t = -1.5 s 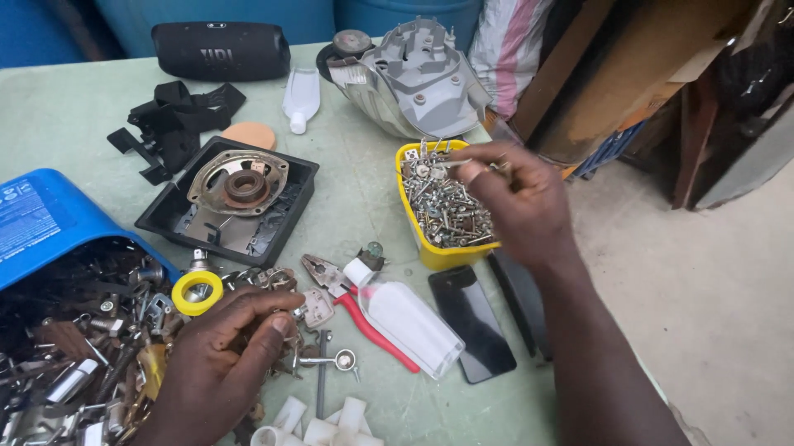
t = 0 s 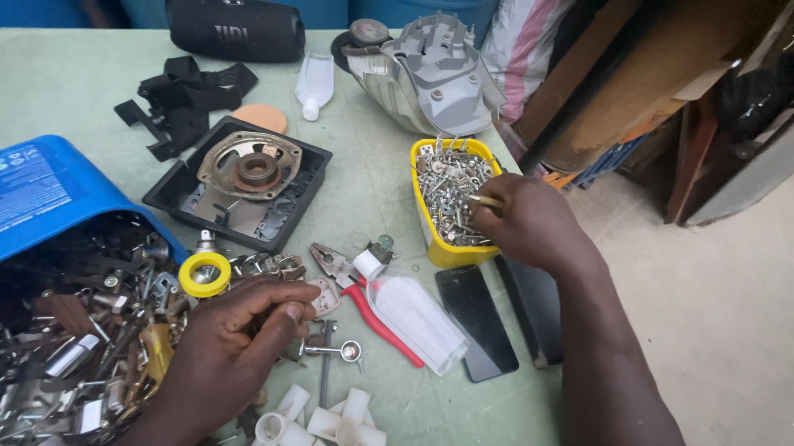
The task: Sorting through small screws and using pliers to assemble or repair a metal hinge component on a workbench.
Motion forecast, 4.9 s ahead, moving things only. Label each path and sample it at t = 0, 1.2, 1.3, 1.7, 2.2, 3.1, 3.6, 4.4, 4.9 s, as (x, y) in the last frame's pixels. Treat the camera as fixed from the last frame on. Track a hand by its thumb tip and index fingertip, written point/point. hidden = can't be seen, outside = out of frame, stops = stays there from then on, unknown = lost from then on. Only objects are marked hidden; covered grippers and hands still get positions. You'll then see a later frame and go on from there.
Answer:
small screwdriver with yellowish handle: (489, 202) (360, 301) (359, 299) (381, 293) (376, 291) (372, 281) (374, 279) (371, 295) (377, 279)
thin silver screw: hidden (318, 314) (317, 311) (329, 288) (317, 286) stops
left hand: (295, 306)/(319, 291) (312, 321)/(333, 306) (313, 318)/(332, 307) (301, 302)/(318, 286) (302, 298)/(315, 282) (308, 300)/(316, 284) (304, 300)/(317, 283) (299, 299)/(312, 286) (303, 304)/(312, 278)
right hand: (483, 213)/(493, 221) (326, 313)/(320, 302) (329, 309)/(312, 287) (334, 298)/(329, 273) (330, 300)/(330, 282) (331, 284)/(349, 307) (333, 274)/(348, 311) (330, 287)/(333, 307) (341, 274)/(336, 309)

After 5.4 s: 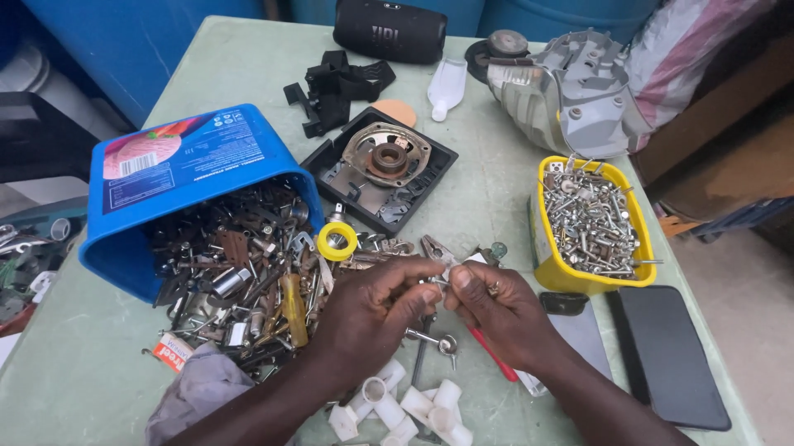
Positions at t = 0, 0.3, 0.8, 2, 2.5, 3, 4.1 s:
small screwdriver with yellowish handle: (493, 290) (489, 302) (518, 281) (527, 271) (514, 301) (450, 283) (467, 291)
thin silver screw: (439, 280) (432, 276) hidden (480, 258) (458, 287) (418, 276) (415, 281)
left hand: (433, 293)/(443, 267) (422, 282)/(436, 273) (436, 310)/(460, 285) (460, 328)/(463, 334) (436, 280)/(451, 309) (407, 284)/(413, 306) (399, 276)/(399, 308)
right hand: (458, 273)/(450, 311) (449, 288)/(450, 291) (481, 261)/(483, 264) (489, 260)/(498, 254) (464, 290)/(461, 275) (455, 300)/(434, 267) (460, 297)/(452, 277)

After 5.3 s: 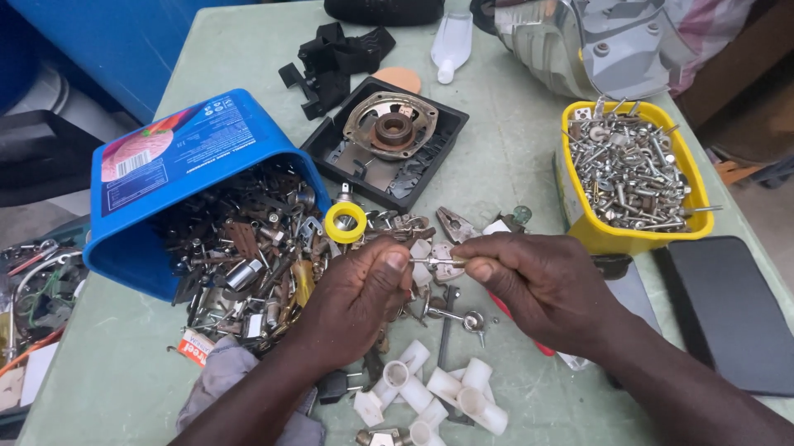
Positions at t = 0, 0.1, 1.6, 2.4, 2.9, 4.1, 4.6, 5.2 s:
small screwdriver with yellowish handle: (459, 261) (458, 263) (450, 275) (456, 279) (479, 280) (474, 280) (482, 271) (475, 274)
thin silver screw: (419, 260) (420, 262) (424, 274) (425, 277) (432, 288) (427, 274) (451, 276) (444, 286)
left hand: (401, 253)/(405, 293) (401, 252)/(405, 295) (403, 262)/(394, 304) (404, 270)/(401, 303) (436, 302)/(421, 312) (424, 281)/(418, 274) (426, 291)/(423, 304) (413, 280)/(411, 310)
right hand: (475, 271)/(458, 251) (475, 271)/(460, 254) (466, 281)/(464, 278) (475, 269)/(465, 298) (451, 299)/(442, 272) (452, 299)/(450, 275) (472, 286)/(477, 283) (470, 294)/(465, 275)

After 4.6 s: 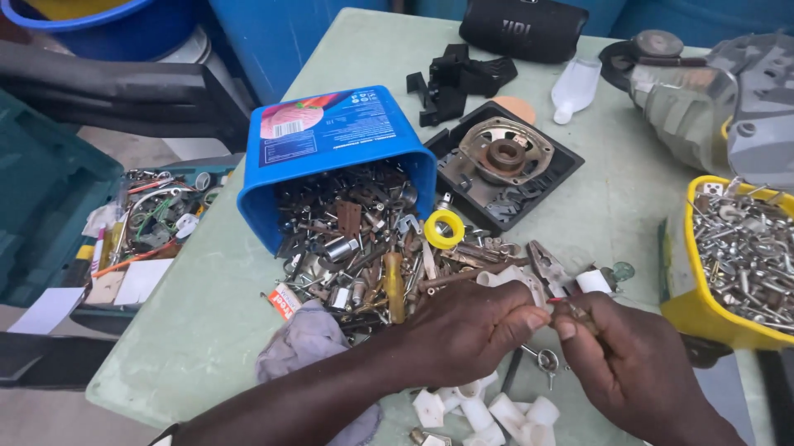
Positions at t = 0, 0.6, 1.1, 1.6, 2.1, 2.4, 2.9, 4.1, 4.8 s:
small screwdriver with yellowish handle: (578, 315) (566, 316) (561, 323) (588, 325) (588, 303) (573, 317) (581, 309) (592, 293) (612, 309)
left hand: (536, 317)/(517, 328) (530, 303)/(508, 330) (537, 325)/(522, 318) (535, 323)/(529, 342) (536, 324)/(538, 308) (529, 311)/(525, 327) (538, 308)/(542, 302) stops
right hand: (566, 326)/(568, 325) (558, 333)/(554, 313) (572, 319)/(565, 362) (567, 335)/(562, 340) (569, 317)/(593, 352) (559, 333)/(554, 318) (562, 323)/(562, 315) (569, 303)/(572, 330) (575, 323)/(574, 316)

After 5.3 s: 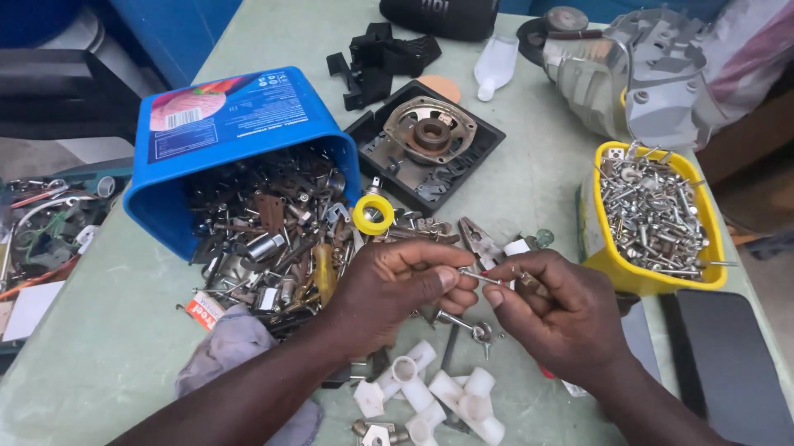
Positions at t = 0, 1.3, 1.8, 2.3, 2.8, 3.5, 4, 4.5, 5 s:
small screwdriver with yellowish handle: (532, 285) (514, 261) (518, 270) (518, 273) (520, 257) (514, 268) (510, 273) (505, 281) (491, 282)
thin silver screw: (479, 276) (479, 281) (472, 278) (474, 278) (477, 274) (472, 280) (454, 262) (462, 271) (464, 276)
left hand: (453, 278)/(470, 263) (464, 294)/(476, 276) (462, 290)/(474, 272) (462, 289)/(474, 273) (462, 294)/(478, 254) (466, 292)/(466, 297) (441, 260)/(447, 290) (446, 264)/(449, 296) (445, 268)/(437, 300)
right hand: (491, 292)/(494, 282) (505, 271)/(496, 307) (494, 280)/(497, 294) (491, 283)/(489, 297) (500, 272)/(500, 295) (494, 275)/(495, 298) (502, 286)/(500, 262) (497, 291)/(494, 269) (502, 292)/(494, 287)

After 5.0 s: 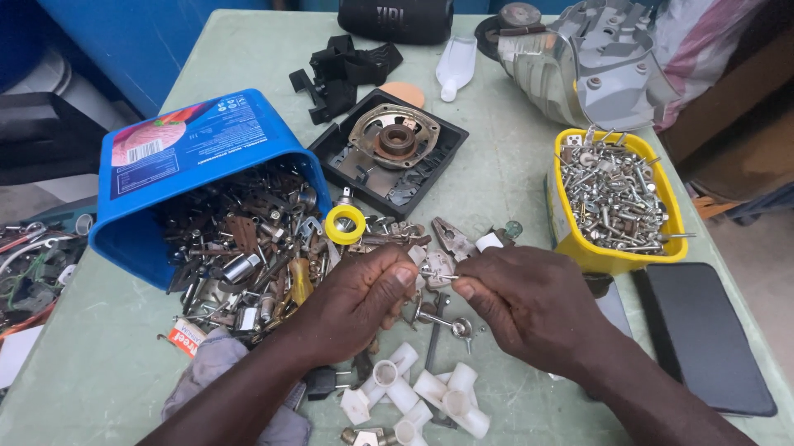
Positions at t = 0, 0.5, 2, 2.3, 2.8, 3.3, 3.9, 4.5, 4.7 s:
right hand: (461, 286)/(456, 281) (461, 287)/(467, 300) (460, 289)/(447, 269) (460, 286)/(445, 267) (463, 283)/(442, 271) (467, 277)/(442, 285) (453, 289)/(455, 277) (458, 289)/(454, 287) (458, 289)/(457, 293)

